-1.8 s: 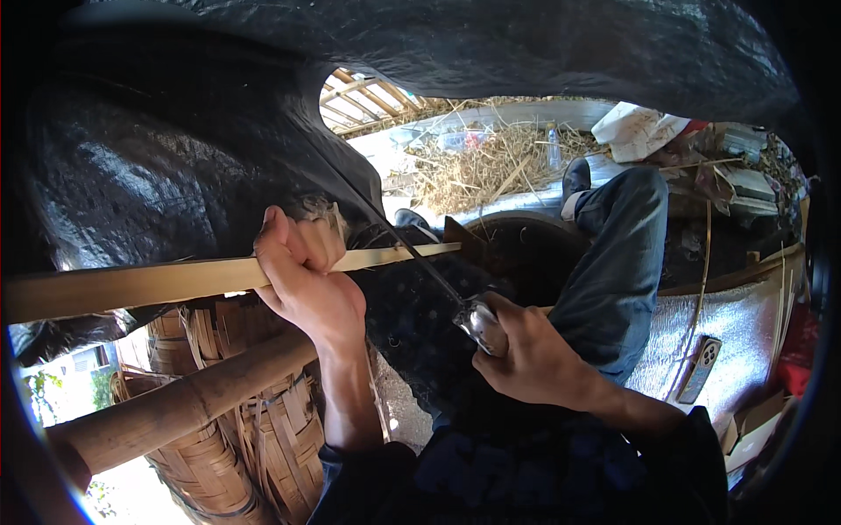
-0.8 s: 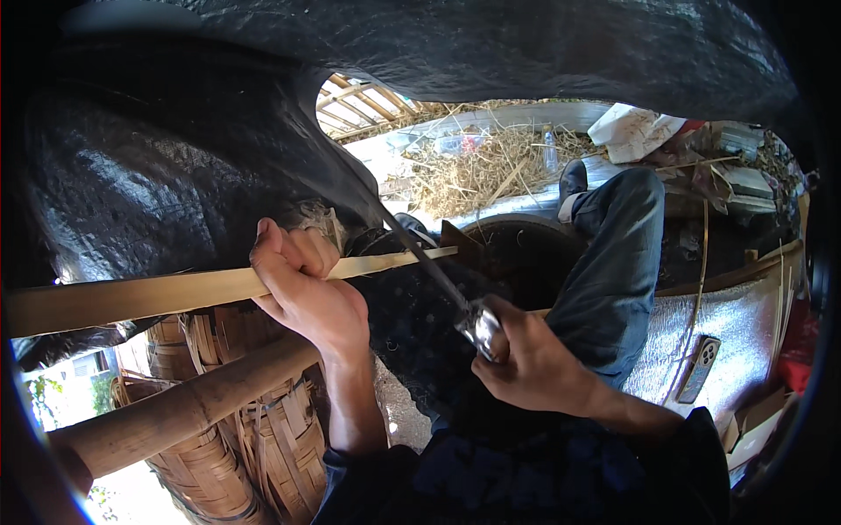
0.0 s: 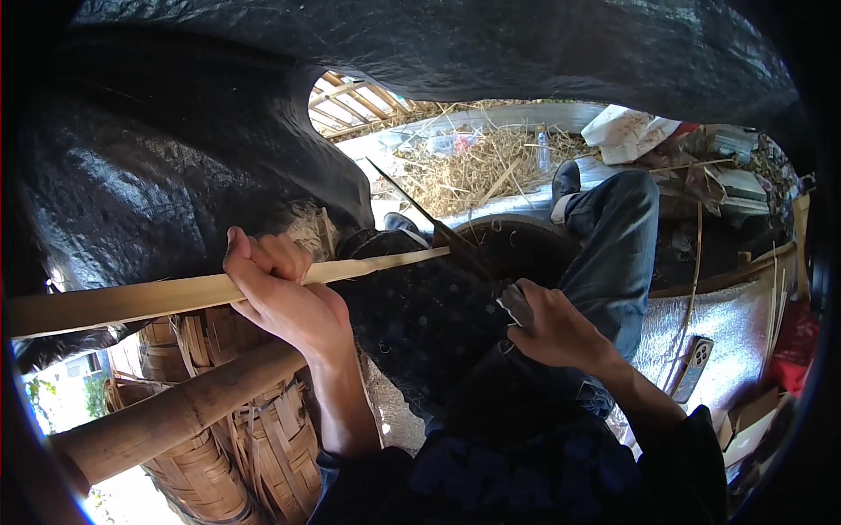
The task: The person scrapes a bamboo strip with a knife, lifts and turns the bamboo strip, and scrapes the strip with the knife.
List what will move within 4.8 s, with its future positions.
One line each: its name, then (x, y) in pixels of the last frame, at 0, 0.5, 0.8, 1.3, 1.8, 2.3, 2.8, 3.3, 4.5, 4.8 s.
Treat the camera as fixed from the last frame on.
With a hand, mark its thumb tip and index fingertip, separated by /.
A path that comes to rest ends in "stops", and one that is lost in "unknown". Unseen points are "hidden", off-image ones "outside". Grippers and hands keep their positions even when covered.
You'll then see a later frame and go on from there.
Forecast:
long flat bamboo strip: (217, 290) (190, 293) (201, 319) (209, 311) (205, 295) (189, 305) (201, 292) (210, 294) (215, 312) (215, 309)
long knife with metal handle: (453, 243) (443, 239) (409, 275) (400, 299) (401, 303) (414, 240) (404, 287) (394, 287) stops
left hand: (231, 235)/(265, 282) (204, 265)/(248, 305) (221, 290)/(250, 327) (239, 276)/(255, 319) (228, 250)/(250, 298) (215, 256)/(235, 310) (224, 246)/(248, 297) (234, 247)/(253, 301) (242, 258)/(263, 315) unknown
right hand: (516, 328)/(522, 294) (512, 359)/(522, 312) (489, 391)/(489, 349) (484, 399)/(475, 358) (467, 393)/(465, 363) (493, 380)/(495, 333) (480, 394)/(476, 347) (482, 382)/(474, 352) (486, 386)/(475, 358) (479, 378)/(473, 352)

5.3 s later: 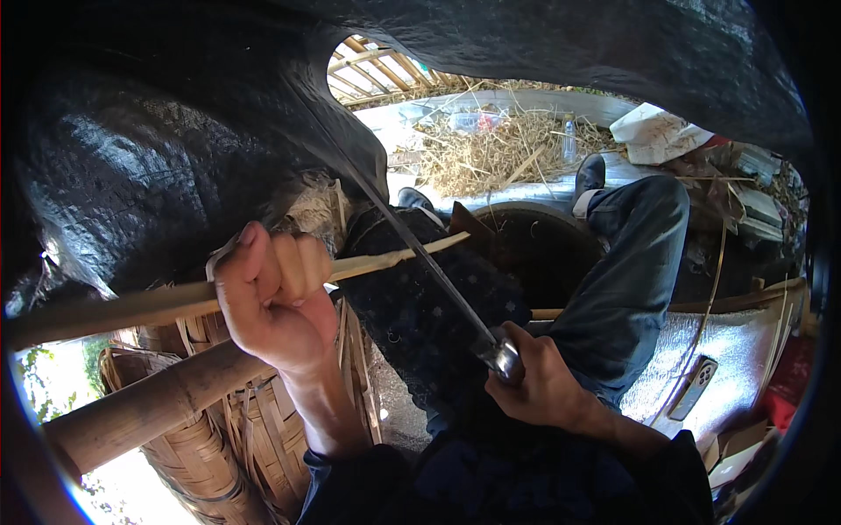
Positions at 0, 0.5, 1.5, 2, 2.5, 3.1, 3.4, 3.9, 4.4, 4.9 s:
long flat bamboo strip: (205, 298) (205, 287) (234, 297) (206, 300) (209, 289) (209, 298) (218, 298) (230, 278) (228, 267) (227, 267)
long knife with metal handle: (428, 262) (418, 268) (426, 241) (431, 259) (436, 232) (414, 266) (407, 264) (435, 233) (413, 267) (428, 265)
left hand: (234, 235)/(257, 298) (240, 224)/(259, 291) (269, 237)/(289, 293) (243, 242)/(262, 312) (239, 231)/(259, 302) (235, 234)/(272, 283) (216, 246)/(278, 285) (240, 207)/(295, 260) (242, 207)/(293, 265) unknown
right hand: (494, 381)/(497, 348) (488, 382)/(484, 348) (496, 376)/(498, 325) (504, 378)/(507, 335) (504, 369)/(509, 322) (486, 380)/(486, 343) (480, 380)/(478, 345) (495, 379)/(501, 339) (480, 393)/(482, 357) (487, 389)/(489, 357)

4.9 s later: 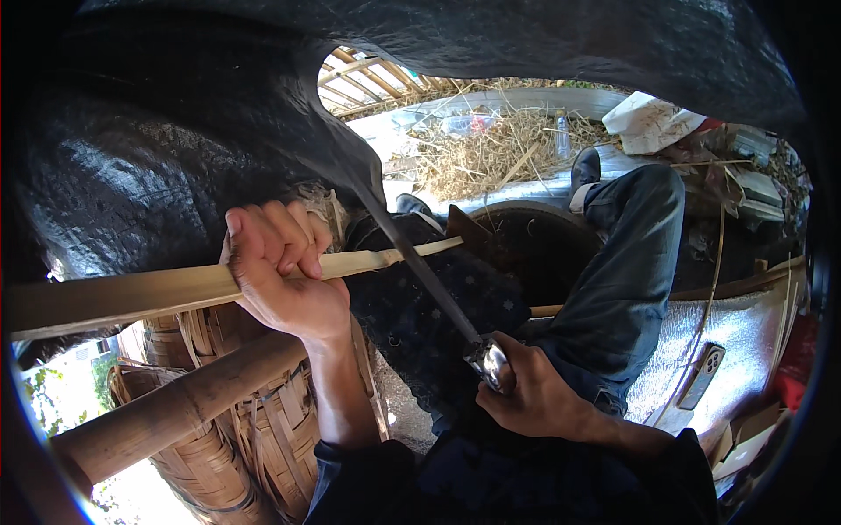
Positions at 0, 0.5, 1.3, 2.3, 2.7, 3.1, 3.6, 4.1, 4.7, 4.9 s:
long flat bamboo strip: (222, 279) (222, 278) (226, 304) (229, 294) (240, 263) (232, 272) (223, 263) (185, 140) (166, 116) (165, 107)
long knife with metal handle: (420, 269) (421, 266) (436, 238) (449, 227) (427, 271) (433, 219) (444, 213) (543, 190) (689, 374) (667, 366)
right hand: (485, 388)/(486, 356) (486, 385)/(493, 347) (505, 379)/(512, 331) (511, 376)/(516, 325) (489, 387)/(493, 345) (507, 391)/(513, 343) (503, 385)/(510, 328) (562, 343)/(575, 298) (655, 401)/(658, 395) (632, 413)/(635, 406)

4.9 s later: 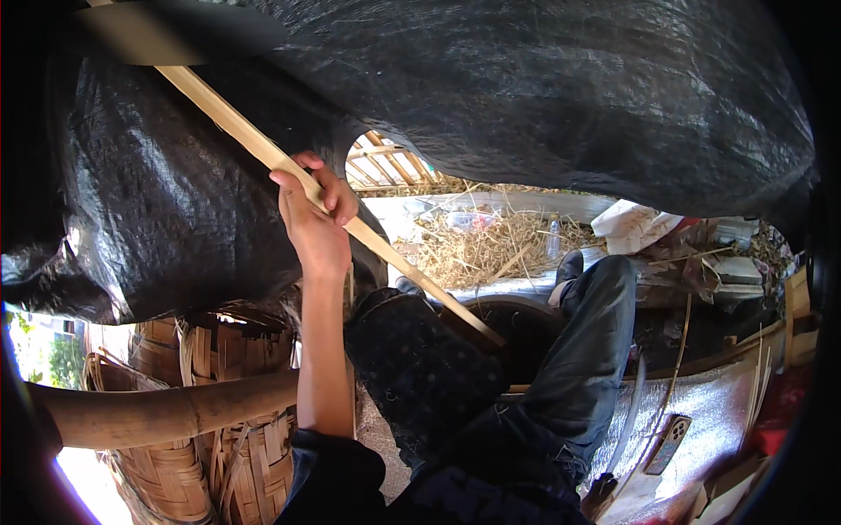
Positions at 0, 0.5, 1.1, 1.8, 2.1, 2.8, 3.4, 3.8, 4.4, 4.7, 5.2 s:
long flat bamboo strip: (273, 157) (310, 125) outside (781, 114) (683, 201) (592, 260) (540, 243) (477, 200) (308, 151) (268, 226) (237, 327)
left hand: (276, 170)/(324, 163) (275, 104)/(331, 111) (440, 96)/(488, 126) (572, 136)/(564, 108) (511, 270)/(530, 273) (583, 261)/(577, 239) (560, 256)/(572, 232) (519, 209)/(515, 185) (267, 147)/(269, 119) (219, 218)/(221, 183) (146, 334)/(141, 292)
right hand: (600, 482)/(603, 476) (590, 486)/(603, 481) (621, 105)/(623, 84) unknown

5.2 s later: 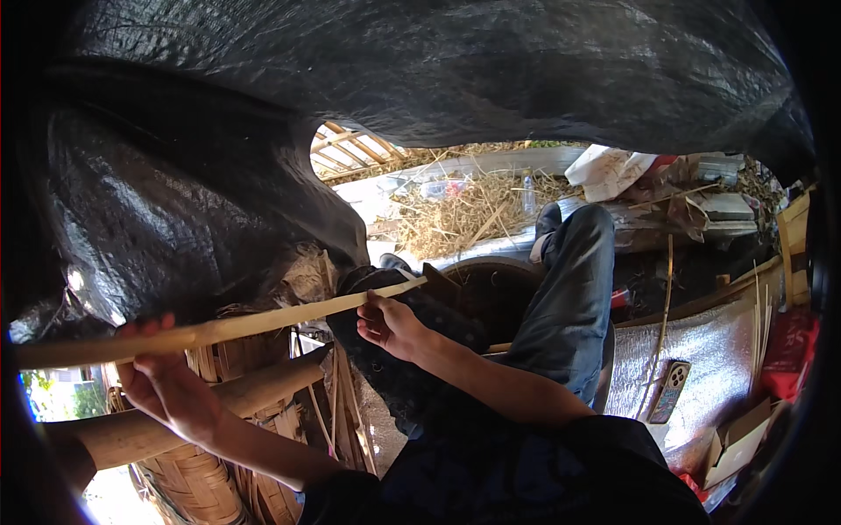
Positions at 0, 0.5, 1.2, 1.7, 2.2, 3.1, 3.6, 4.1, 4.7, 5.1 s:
long flat bamboo strip: (217, 331) (210, 323) (265, 339) (259, 331) (251, 328) (299, 316) (298, 318) (315, 316) (305, 319) (297, 320)
long knife with metal handle: (606, 370) (606, 370) (611, 402) (625, 395) (637, 388) (423, 307) (413, 312) (400, 307) (378, 303) (407, 300)
left hand: (141, 350)/(133, 318) (105, 329)/(131, 315) (166, 358)/(182, 359) (168, 331)/(198, 351) (177, 327)/(206, 343) (217, 302)/(246, 338) (225, 307)/(250, 343) (235, 305)/(264, 345) (227, 301)/(256, 341) unknown
right hand: (373, 293)/(367, 304) (380, 296)/(376, 306) (603, 419)/(612, 411) (594, 456)/(612, 442) (624, 442)/(630, 432) (469, 373)/(479, 366) (465, 372)/(469, 366) (448, 362)/(455, 352) (445, 362)/(448, 349) (459, 350)/(462, 338)

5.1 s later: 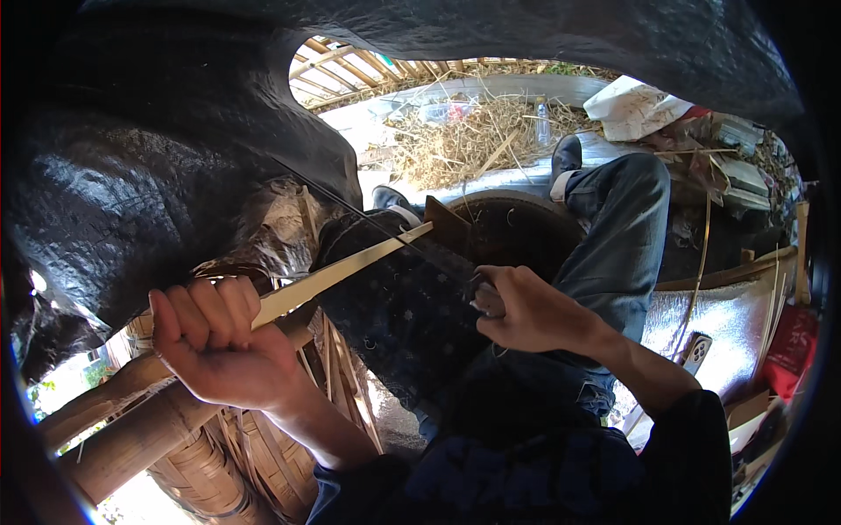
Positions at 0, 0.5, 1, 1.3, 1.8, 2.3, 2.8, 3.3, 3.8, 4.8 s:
long flat bamboo strip: (257, 306) (244, 305) (253, 265) (284, 257) (283, 243) (295, 239) (229, 240) (228, 257) (221, 242) (227, 242)
long knife with metal handle: (414, 249) (447, 255) (439, 253) (436, 250) (447, 223) (448, 222) (448, 226) (446, 225) (442, 234) (443, 226)
right hand: (484, 319)/(486, 301) (504, 315)/(509, 299) (492, 320)/(496, 313) (491, 314)/(495, 309) (508, 297)/(511, 291) (511, 300)/(514, 295) (509, 306)/(512, 300) (508, 304)/(510, 299) (498, 306)/(501, 302) (504, 303)/(503, 296)

